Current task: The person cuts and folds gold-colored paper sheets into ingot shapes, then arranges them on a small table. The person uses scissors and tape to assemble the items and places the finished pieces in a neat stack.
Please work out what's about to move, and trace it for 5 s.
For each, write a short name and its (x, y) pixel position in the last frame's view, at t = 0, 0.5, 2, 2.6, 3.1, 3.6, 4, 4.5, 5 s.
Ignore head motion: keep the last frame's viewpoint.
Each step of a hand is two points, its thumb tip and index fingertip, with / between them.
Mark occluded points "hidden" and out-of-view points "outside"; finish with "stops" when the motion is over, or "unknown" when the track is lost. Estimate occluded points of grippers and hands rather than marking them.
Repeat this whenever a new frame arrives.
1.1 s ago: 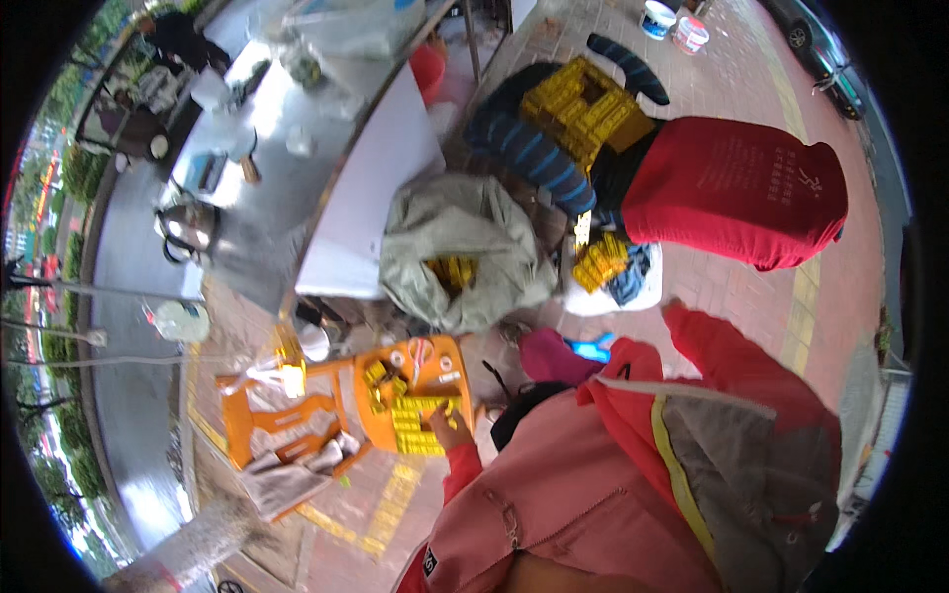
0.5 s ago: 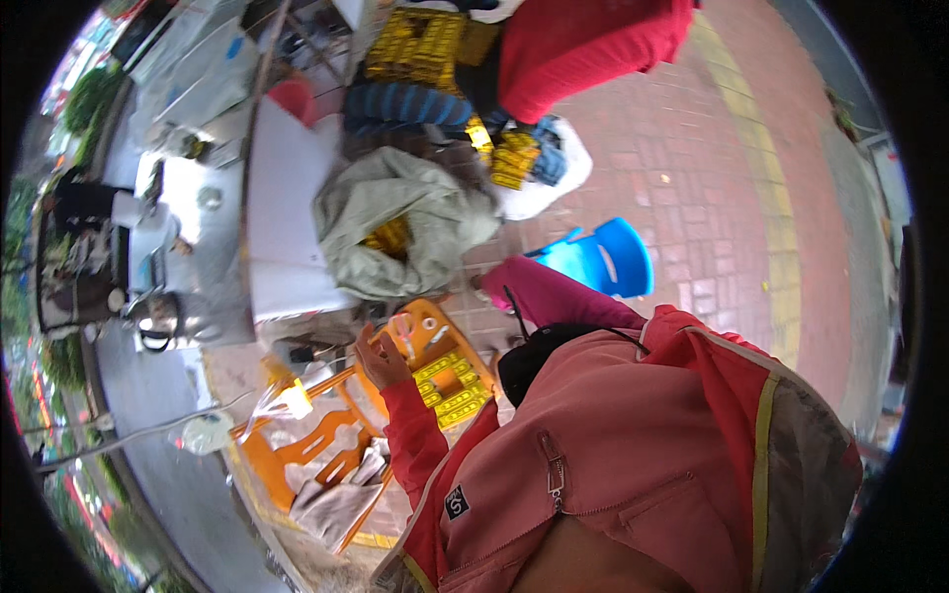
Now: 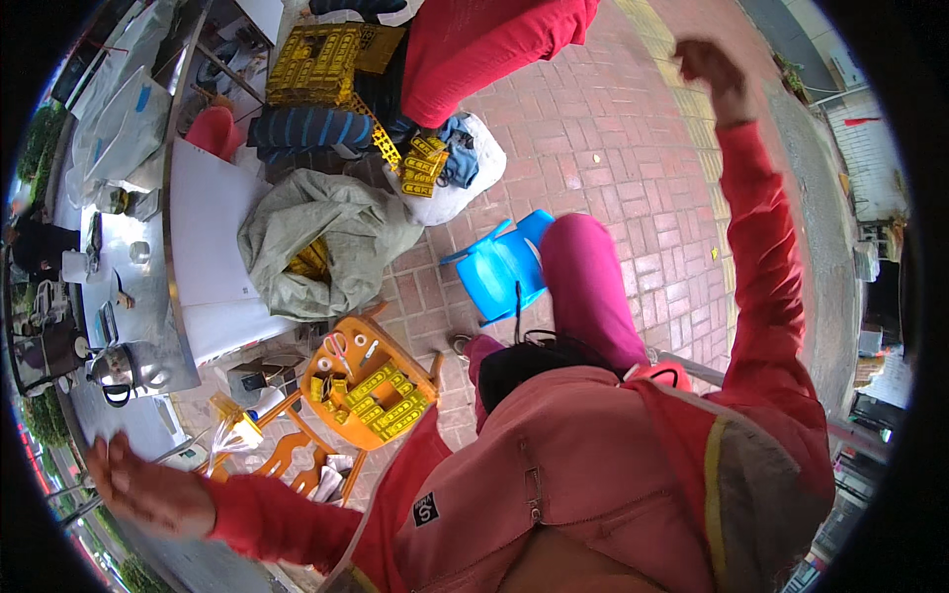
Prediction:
left hand: (124, 490)/(95, 443) (834, 167)/(811, 90) unknown
right hand: (710, 63)/(689, 56) (841, 206)/(825, 189) unknown

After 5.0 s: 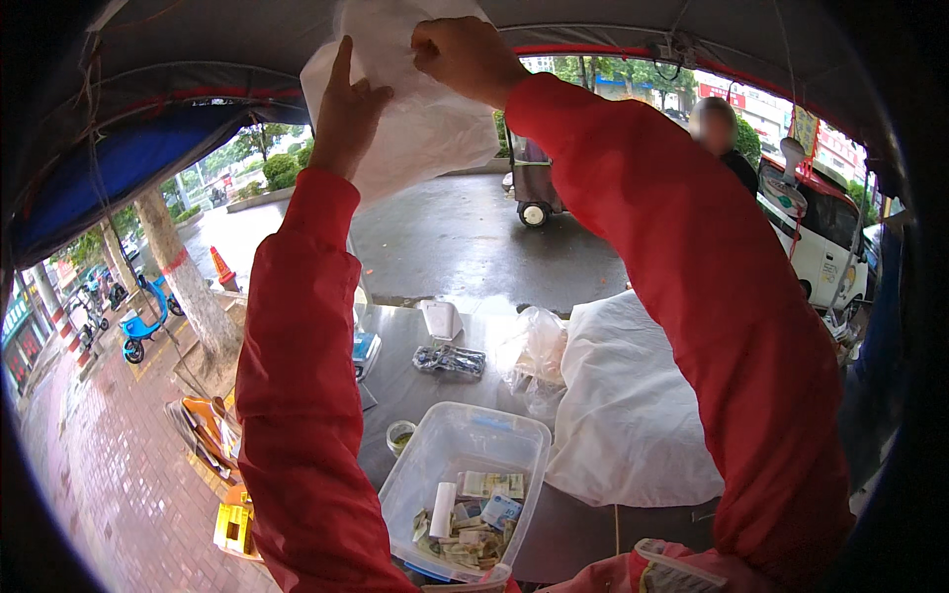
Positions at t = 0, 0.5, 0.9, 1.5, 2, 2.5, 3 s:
bundle of white plastic bags: (397, 101) (380, 106) (381, 109) (385, 114) (392, 141) stops
single clear plastic bag: hidden hidden hidden (403, 107) (402, 152) (624, 406) (697, 523)
left hand: (392, 89)/(355, 42) (382, 103)/(369, 62) (388, 98)/(385, 63) (398, 98)/(397, 78) (399, 148)/(390, 135) (603, 433)/(615, 426) (658, 510)/(664, 497)
right hand: (418, 58)/(420, 51) (436, 58)/(439, 55) (410, 72)/(417, 65) (425, 64)/(425, 59) (465, 153)/(448, 139) (613, 508)/(609, 492) (735, 500)/(727, 486)

